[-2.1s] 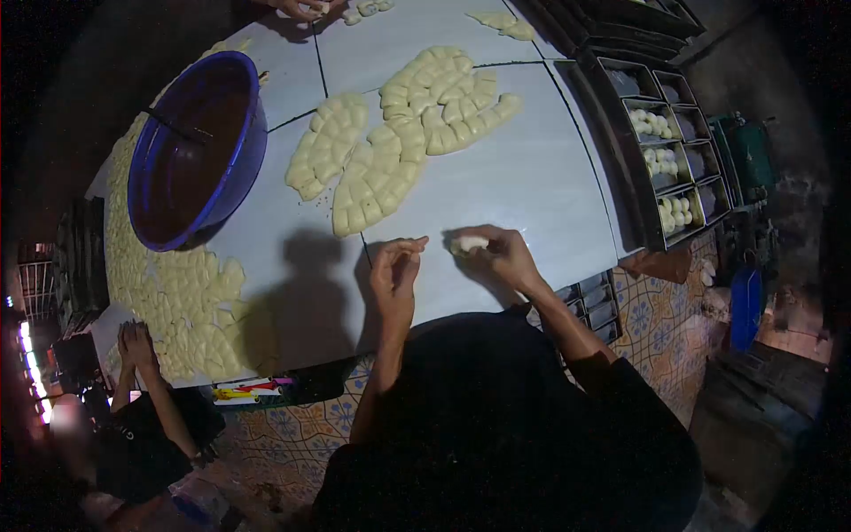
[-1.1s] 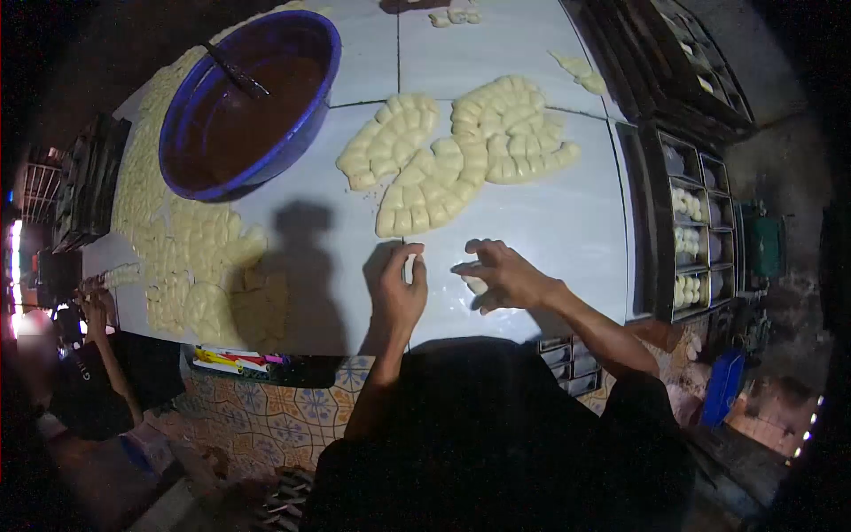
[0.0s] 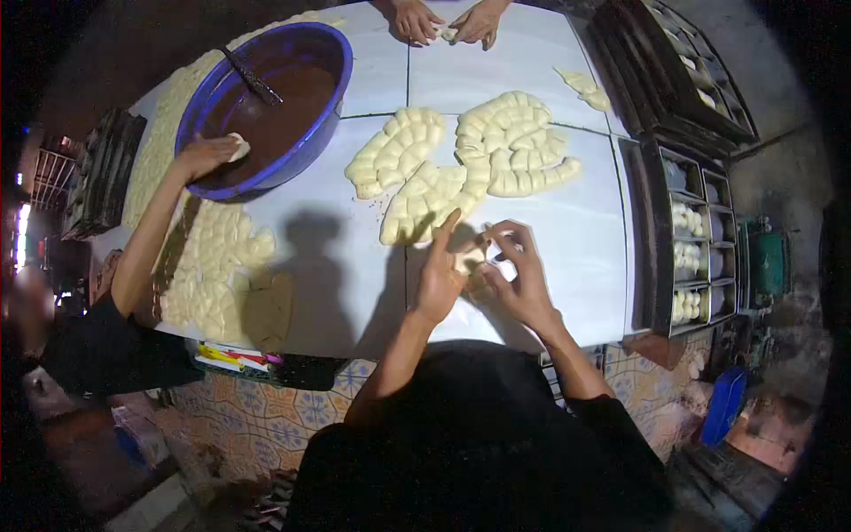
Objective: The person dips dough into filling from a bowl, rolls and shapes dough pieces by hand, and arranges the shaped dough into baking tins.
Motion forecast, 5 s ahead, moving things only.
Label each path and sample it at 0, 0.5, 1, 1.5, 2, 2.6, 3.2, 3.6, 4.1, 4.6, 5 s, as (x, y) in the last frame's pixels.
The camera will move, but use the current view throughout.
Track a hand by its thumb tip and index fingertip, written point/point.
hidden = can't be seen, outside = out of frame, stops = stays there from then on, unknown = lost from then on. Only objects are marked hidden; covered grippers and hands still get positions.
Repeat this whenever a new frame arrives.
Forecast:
rolled dough piece: (468, 261) (457, 281) (437, 244) (420, 212) (484, 288) (504, 287) stops
rolled dough piece: hidden hidden hidden hidden hidden hidden (421, 167) (436, 207) (463, 269) (439, 224) (439, 234)
left hand: (441, 233)/(465, 214) (443, 276)/(452, 270) (288, 77)/(291, 98) (369, 186)/(413, 189) (477, 285)/(478, 283) (458, 281)/(457, 267) (482, 234)/(458, 200) (430, 197)/(446, 196) (464, 281)/(459, 259) (312, 246)/(422, 202) (294, 81)/(299, 128)
right hand: (484, 265)/(484, 236) (445, 297)/(429, 274) (444, 232)/(442, 181) (440, 220)/(430, 221) (480, 296)/(476, 278) (509, 299)/(514, 252) (423, 178)/(423, 170) (486, 202)/(489, 175) (463, 278)/(459, 259) (452, 262)/(433, 202) (440, 227)/(443, 173)

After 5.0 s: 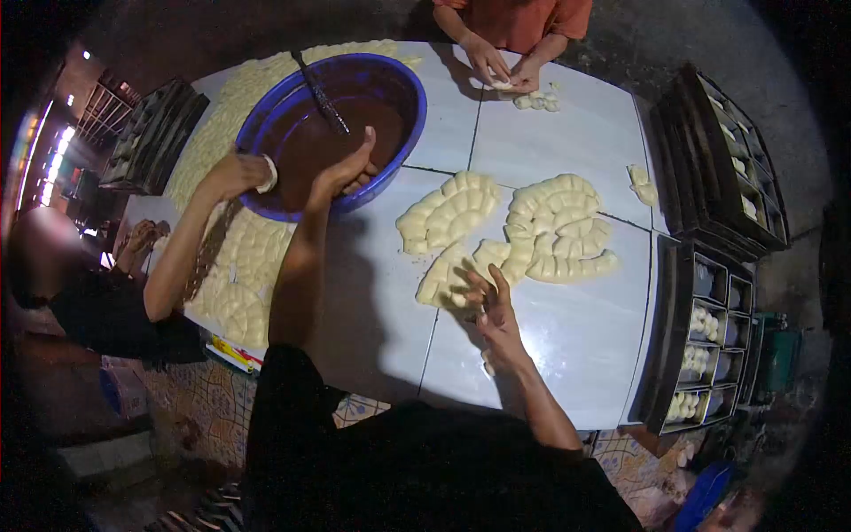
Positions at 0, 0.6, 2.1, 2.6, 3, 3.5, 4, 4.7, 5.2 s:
rolled dough piece: (477, 316) (470, 323) (514, 362) (519, 355) stops
rolled dough piece: hidden hidden hidden (488, 266) (486, 283) (499, 356) (484, 341) (383, 169) (477, 339)
left hand: (367, 124)/(363, 172) (478, 343)/(474, 315) (492, 375)/(509, 332) (471, 312)/(464, 279) (502, 299)/(493, 264) (481, 338)/(486, 305) (421, 332)/(483, 322) (372, 152)/(387, 181) (476, 349)/(479, 326)
right hand: (479, 315)/(492, 260) (483, 350)/(483, 335) (514, 379)/(512, 345) (497, 282)/(498, 256) (572, 232)/(578, 211) (499, 357)/(499, 341) (471, 357)/(465, 317) (486, 294)/(490, 264) (484, 353)/(484, 336)

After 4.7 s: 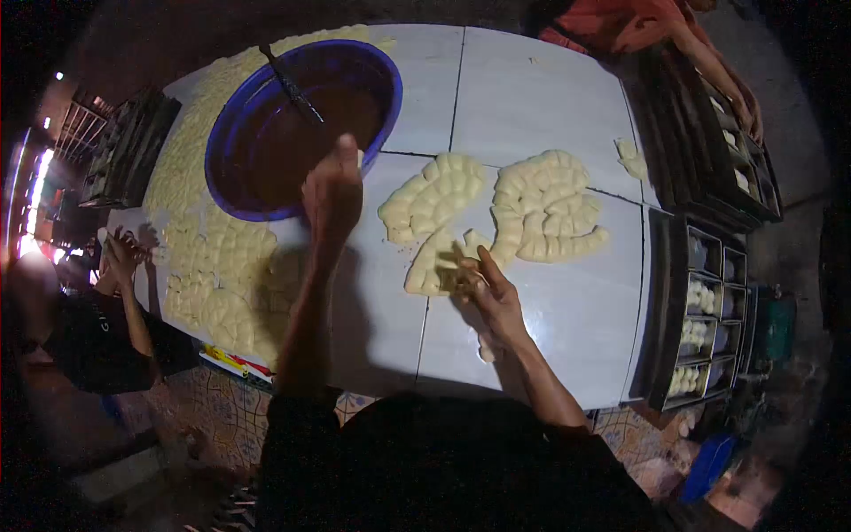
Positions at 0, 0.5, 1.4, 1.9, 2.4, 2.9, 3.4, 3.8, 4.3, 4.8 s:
rolled dough piece: (359, 158) (471, 330) (539, 358) stops
rolled dough piece: hidden hidden hidden (469, 244) (474, 331) (471, 338) (367, 172) (353, 158) (459, 301) (508, 367)
left hand: (345, 141)/(365, 170) (471, 339)/(472, 316) (484, 340)/(488, 329) (506, 316)/(490, 278) (457, 295)/(490, 289) (469, 340)/(467, 331) (301, 163)/(362, 154) (313, 133)/(360, 160) (462, 315)/(455, 287) (510, 359)/(503, 344)
right hand: (477, 281)/(478, 248) (479, 343)/(478, 325) (536, 366)/(555, 326) (472, 252)/(466, 236) (488, 357)/(491, 322) (484, 327)/(474, 312) (475, 318)/(470, 243) (471, 276)/(477, 233) (474, 328)/(468, 316) (516, 356)/(514, 340)

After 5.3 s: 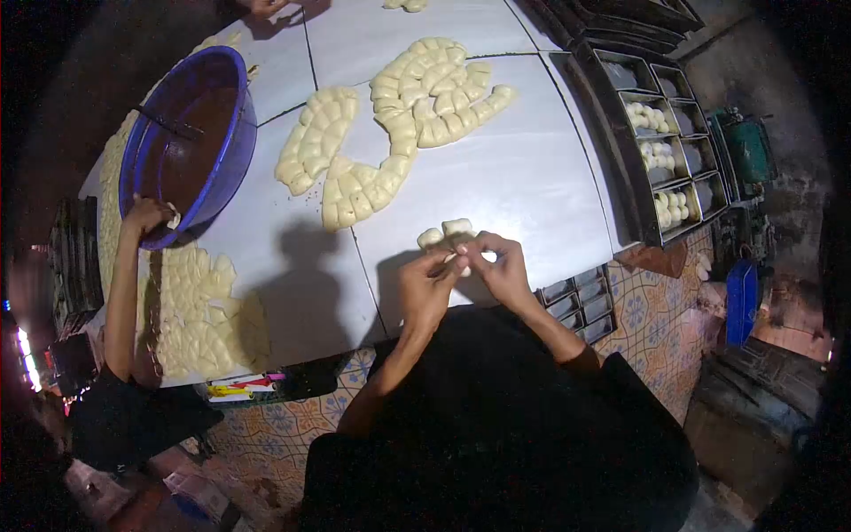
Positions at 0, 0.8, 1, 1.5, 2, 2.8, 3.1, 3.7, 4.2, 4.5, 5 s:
rolled dough piece: (461, 262) (484, 230) (480, 229) (482, 219) stops
rolled dough piece: hidden hidden hidden hidden hidden (421, 221) (417, 222) (491, 195) (462, 244) (466, 263) (357, 258)
small dough piece: hidden hidden hidden hidden (406, 216) (704, 217) (529, 171) (534, 163) stops
left hand: (462, 261)/(458, 257) (406, 261)/(406, 252) (381, 263)/(380, 255) (384, 233)/(369, 205) (400, 213)/(374, 173) (410, 232)/(409, 202) (409, 231)/(386, 191) (414, 227)/(401, 195) (466, 243)/(467, 221) (445, 247)/(452, 264) (350, 255)/(349, 226)
right hand: (462, 251)/(462, 248) (493, 254)/(484, 222) (493, 255)/(479, 222) (450, 203)/(427, 167) (436, 256)/(432, 252) (738, 222)/(743, 191) (528, 182)/(528, 157) (491, 197)/(486, 188) (469, 265)/(438, 201) (488, 267)/(478, 257) (530, 158)/(534, 155)

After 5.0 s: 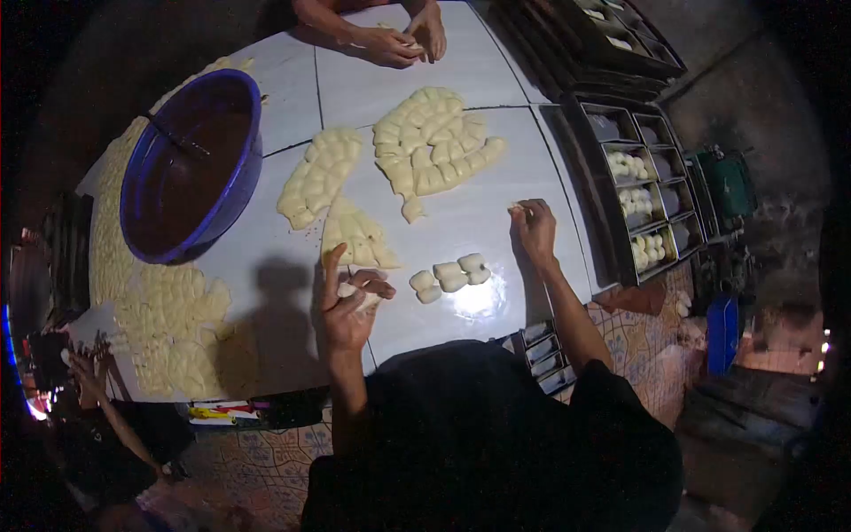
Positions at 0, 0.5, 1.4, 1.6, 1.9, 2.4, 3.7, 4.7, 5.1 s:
rolled dough piece: (356, 294) (413, 290) (402, 265) (325, 199) (342, 212) (364, 231) (499, 265) stops
small dough piece: (516, 209) (502, 213) (502, 213) (502, 213) (502, 213) (502, 213) (505, 215) (362, 206) (360, 221)
left hand: (353, 290)/(353, 264) (391, 289)/(402, 241) (335, 282)/(377, 249) (207, 231)/(281, 176) (210, 135)/(227, 172) (325, 228)/(344, 220) (392, 276)/(394, 271) (246, 252)/(333, 189) (215, 140)/(234, 173)
right hand: (517, 207)/(520, 204) (469, 265)/(460, 226) (370, 288)/(362, 246) (400, 258)/(371, 204) (368, 227)/(357, 187) (380, 238)/(371, 222) (515, 241)/(511, 213) (377, 280)/(369, 212) (371, 230)/(367, 188)

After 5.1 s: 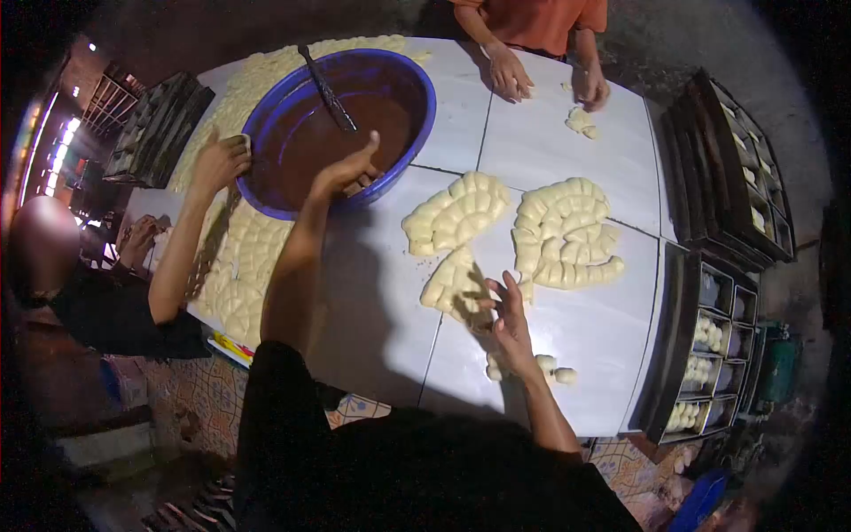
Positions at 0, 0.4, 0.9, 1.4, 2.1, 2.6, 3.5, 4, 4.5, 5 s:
rolled dough piece: hidden hidden hidden hidden (531, 369) (569, 402) (721, 293) (707, 291) stops
small dough piece: (486, 302) (473, 300) (505, 371) (531, 426) hidden hidden hidden hidden hidden hidden
left hand: (375, 130)/(377, 168) (463, 282)/(470, 268) (499, 365)/(502, 359) (532, 420)/(540, 395) (525, 395)/(533, 360) (583, 423)/(584, 406) (715, 303)/(731, 280) (493, 346)/(497, 337) (458, 336)/(462, 308) (467, 322)/(459, 288)
right hand: (498, 322)/(506, 270) (492, 296)/(481, 292) (512, 372)/(514, 358) (529, 414)/(523, 392) (546, 405)/(560, 363) (586, 421)/(586, 397) (735, 303)/(739, 281) (591, 412)/(585, 397) (471, 357)/(476, 344) (502, 323)/(498, 299)

